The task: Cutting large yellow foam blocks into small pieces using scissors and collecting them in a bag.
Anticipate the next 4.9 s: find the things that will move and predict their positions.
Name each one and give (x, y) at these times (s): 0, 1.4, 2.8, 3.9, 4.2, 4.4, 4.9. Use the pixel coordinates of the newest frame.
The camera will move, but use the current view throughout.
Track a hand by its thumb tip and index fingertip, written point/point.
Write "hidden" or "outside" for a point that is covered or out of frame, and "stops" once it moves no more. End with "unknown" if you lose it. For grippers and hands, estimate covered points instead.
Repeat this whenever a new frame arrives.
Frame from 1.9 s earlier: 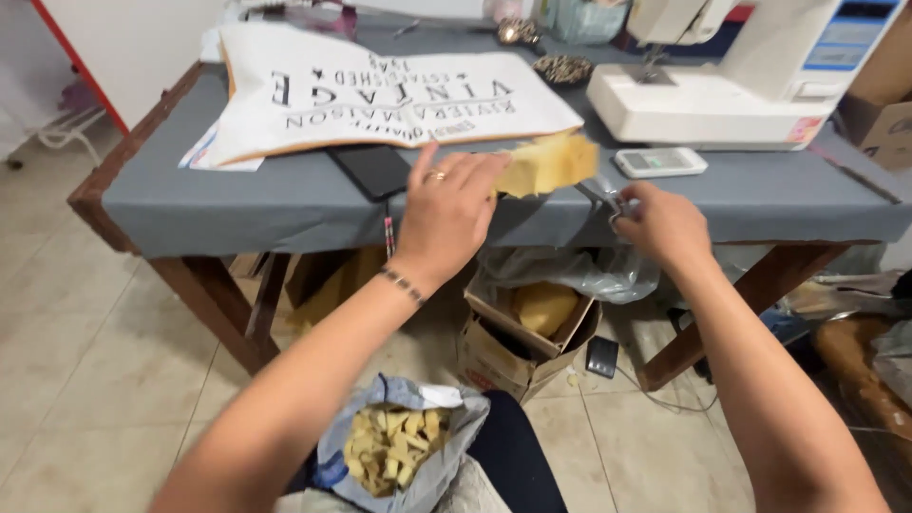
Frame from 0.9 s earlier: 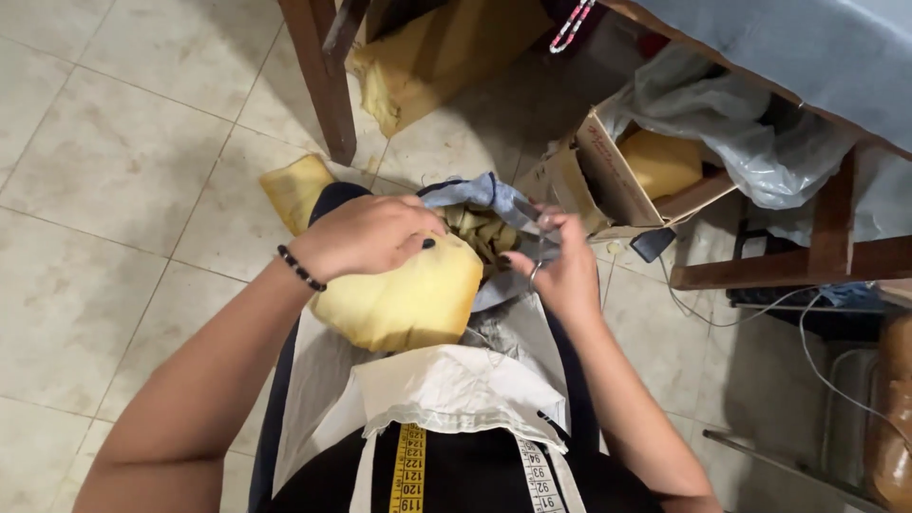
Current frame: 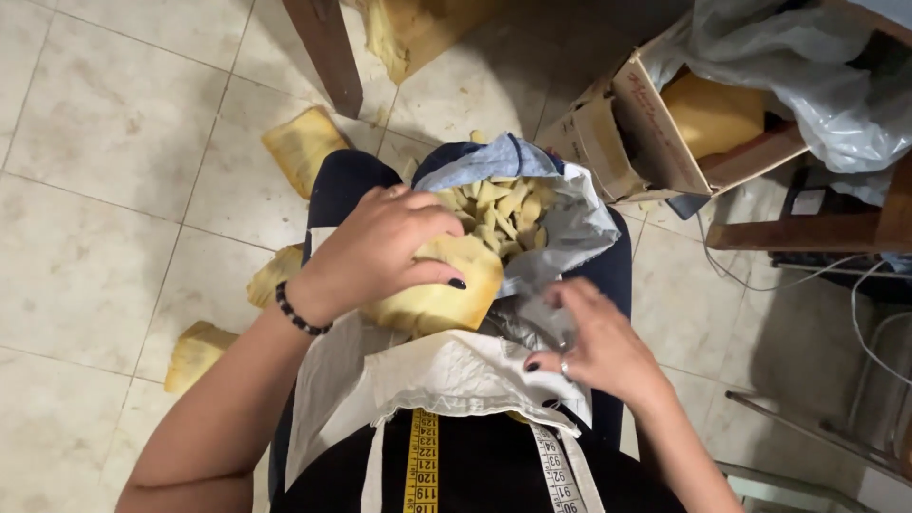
large yellow foam block: (435, 285) (425, 271) (415, 263) (404, 268) (404, 266) (403, 267) (397, 272)
metal scissors: (556, 331) (519, 309) (535, 287) (521, 288) (533, 311) (551, 306) (520, 218)
left hand: (459, 278)/(459, 240) (388, 297)/(360, 233) (396, 274)/(358, 240) (394, 277)/(350, 242) (399, 276)/(355, 237) (387, 279)/(335, 228) (385, 297)/(337, 222)
right hand: (522, 364)/(542, 307) (498, 347)/(518, 336) (518, 331)/(531, 316) (508, 335)/(527, 332) (514, 359)/(534, 328) (525, 352)/(545, 318) (507, 249)/(529, 258)

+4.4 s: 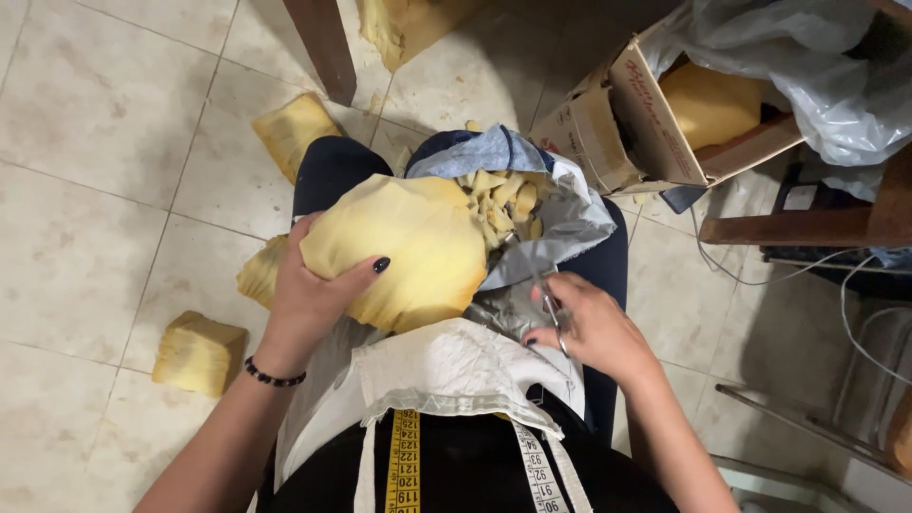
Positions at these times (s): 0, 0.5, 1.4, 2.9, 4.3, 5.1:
large yellow foam block: (395, 252) (389, 257) (420, 266) (453, 270) (451, 280) (451, 283)
metal scissors: (544, 294) (515, 204) (490, 273) (526, 263) (509, 266) (510, 265)
left hand: (378, 264)/(325, 212) (377, 282)/(327, 206) (403, 263)/(387, 210) (449, 235)/(436, 206) (475, 246)/(465, 226) (471, 245)/(461, 228)
right hand: (518, 339)/(538, 305) (501, 235)/(523, 244) (478, 325)/(502, 307) (520, 315)/(545, 305) (513, 313)/(541, 287) (514, 313)/(541, 286)

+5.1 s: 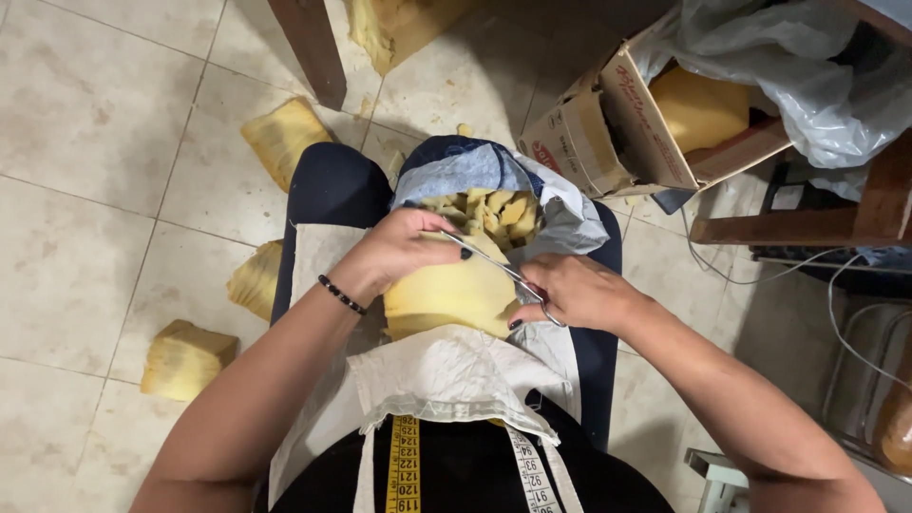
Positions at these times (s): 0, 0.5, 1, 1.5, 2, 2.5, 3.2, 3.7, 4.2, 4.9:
large yellow foam block: (447, 291) (447, 284) (502, 272) (466, 261) (426, 304) (424, 293) (423, 295) (425, 308) stops
metal scissors: (506, 272) (543, 280) (608, 248) (583, 265) (545, 332) (508, 284) (538, 283) (507, 293) (497, 277) (505, 289)
left hand: (467, 253)/(457, 235) (458, 258)/(455, 227) (492, 393)/(514, 401) (447, 265)/(426, 179) (447, 306)/(446, 263) (460, 273)/(449, 244) (459, 281)/(459, 222) (456, 282)/(451, 272) (457, 276)/(448, 259) (457, 298)/(464, 273)
right hand: (511, 320)/(537, 293) (546, 337)/(561, 311) (611, 294)/(555, 247) (505, 310)/(509, 254) (520, 373)/(538, 327) (507, 334)/(533, 309) (539, 334)/(558, 314) (508, 348)/(537, 290) (509, 325)/(532, 302) (513, 355)/(528, 299)

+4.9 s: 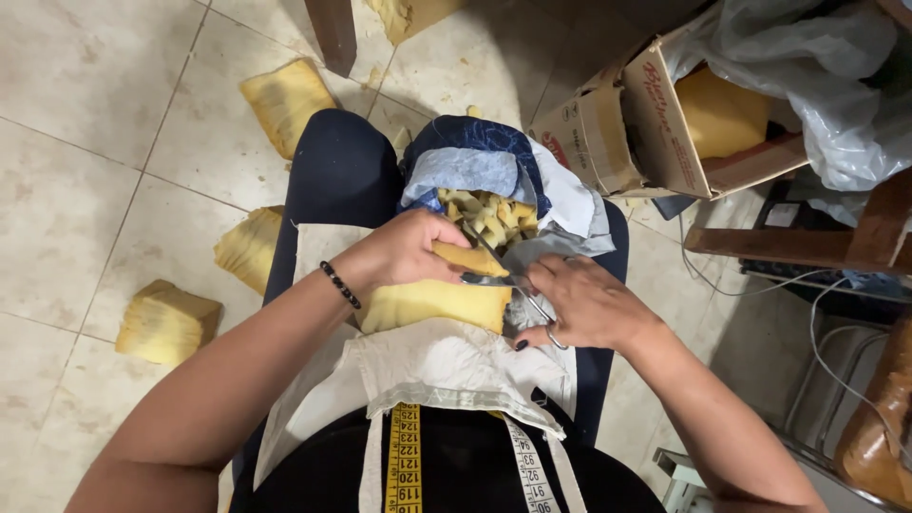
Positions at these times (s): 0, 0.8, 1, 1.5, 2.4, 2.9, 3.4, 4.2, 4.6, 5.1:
large yellow foam block: (432, 292) (433, 290) (432, 291) (430, 289) (427, 289) (428, 286) (421, 280) (413, 282) (421, 284) (420, 279)
metal scissors: (512, 281) (542, 286) (540, 303) (514, 294) (506, 302) (498, 275) (551, 272) (493, 296) (490, 279) (528, 268)
left hand: (464, 285)/(472, 261) (469, 269)/(459, 249) (462, 281)/(461, 253) (465, 279)/(464, 247) (454, 282)/(460, 243) (460, 275)/(457, 238) (439, 295)/(448, 240) (433, 272)/(428, 248) (449, 265)/(438, 250) (441, 304)/(445, 228)
right hand: (514, 348)/(533, 293) (544, 341)/(560, 311) (543, 363)/(561, 323) (518, 344)/(544, 324) (498, 362)/(521, 306) (498, 332)/(520, 315) (537, 340)/(556, 319) (492, 350)/(516, 324) (485, 333)/(508, 306) (525, 329)/(534, 305)

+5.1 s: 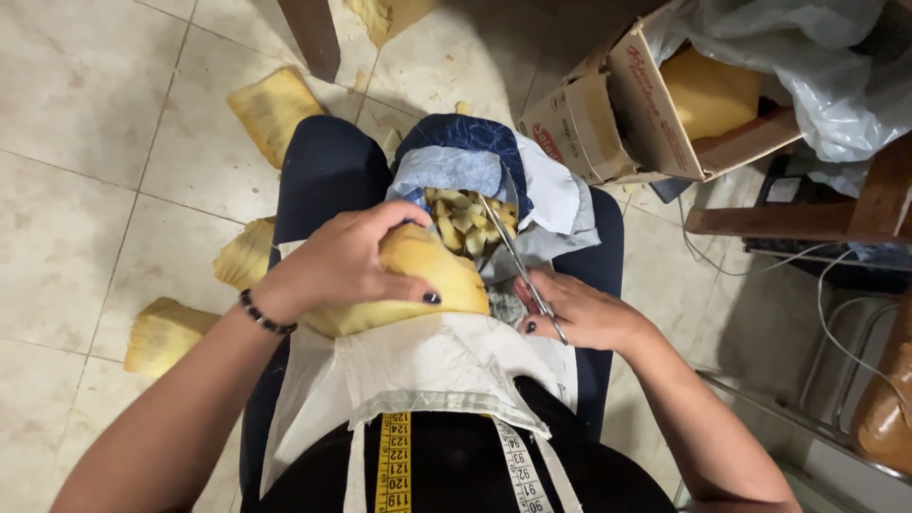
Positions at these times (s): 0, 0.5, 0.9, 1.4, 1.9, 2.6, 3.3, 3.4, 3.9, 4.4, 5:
large yellow foam block: (406, 284) (426, 311) (434, 305) (423, 288) (427, 286) (405, 288) (410, 286) (409, 284) (409, 291) (407, 289) (412, 282)
metal scissors: (519, 264) (527, 250) (521, 291) (497, 295) (492, 288) (536, 300) (491, 279) (493, 272) (514, 309) (486, 296) (489, 285)
left hand: (428, 308)/(430, 229) (415, 331)/(405, 248) (448, 309)/(433, 267) (449, 286)/(422, 227) (459, 278)/(430, 215) (446, 265)/(457, 220) (451, 259)/(445, 231) (447, 254)/(442, 227) (447, 277)/(438, 246) (436, 271)/(434, 245) (443, 260)/(437, 238)
right hand: (519, 326)/(528, 301) (469, 333)/(480, 300) (508, 372)/(508, 313) (498, 356)/(519, 311) (487, 345)/(510, 323) (522, 353)/(530, 308) (492, 328)/(520, 303) (497, 323)/(522, 308) (504, 369)/(520, 320) (490, 345)/(515, 326) (487, 332)/(513, 314)

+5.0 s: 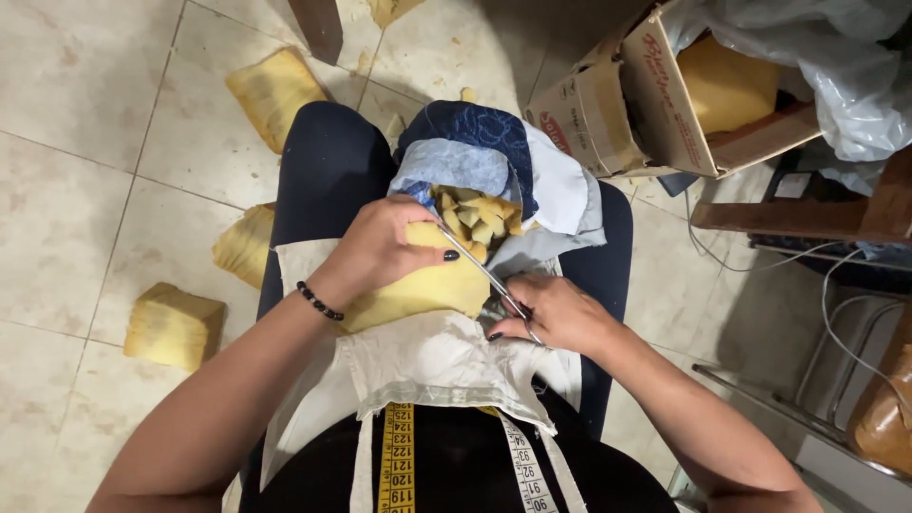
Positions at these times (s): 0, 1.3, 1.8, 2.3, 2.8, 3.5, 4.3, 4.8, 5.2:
large yellow foam block: (416, 279) (386, 316) (394, 258) stops
metal scissors: (493, 281) (555, 216) (580, 98) (581, 116) (650, 210) (640, 244) (638, 173) (647, 170) (669, 200)
blue fabric bag of foam pieces: (489, 185) (482, 201) (485, 199) (480, 199) (499, 202) (505, 204) (504, 196) (505, 199) (509, 186)
left hand: (447, 255)/(441, 232) (402, 257)/(396, 223) (510, 226)/(531, 219) (455, 211)/(475, 195) (484, 215)/(489, 218) (436, 147)/(466, 124) (535, 237)/(541, 228) (522, 118)/(492, 130) (518, 110)/(507, 98)
right hand: (491, 329)/(517, 310) (541, 231)/(570, 189) (568, 151)/(583, 134) (570, 158)/(582, 149) (578, 211)/(638, 198) (593, 272)/(609, 274) (608, 216)/(619, 212) (595, 199)/(602, 190) (620, 212)/(633, 216)

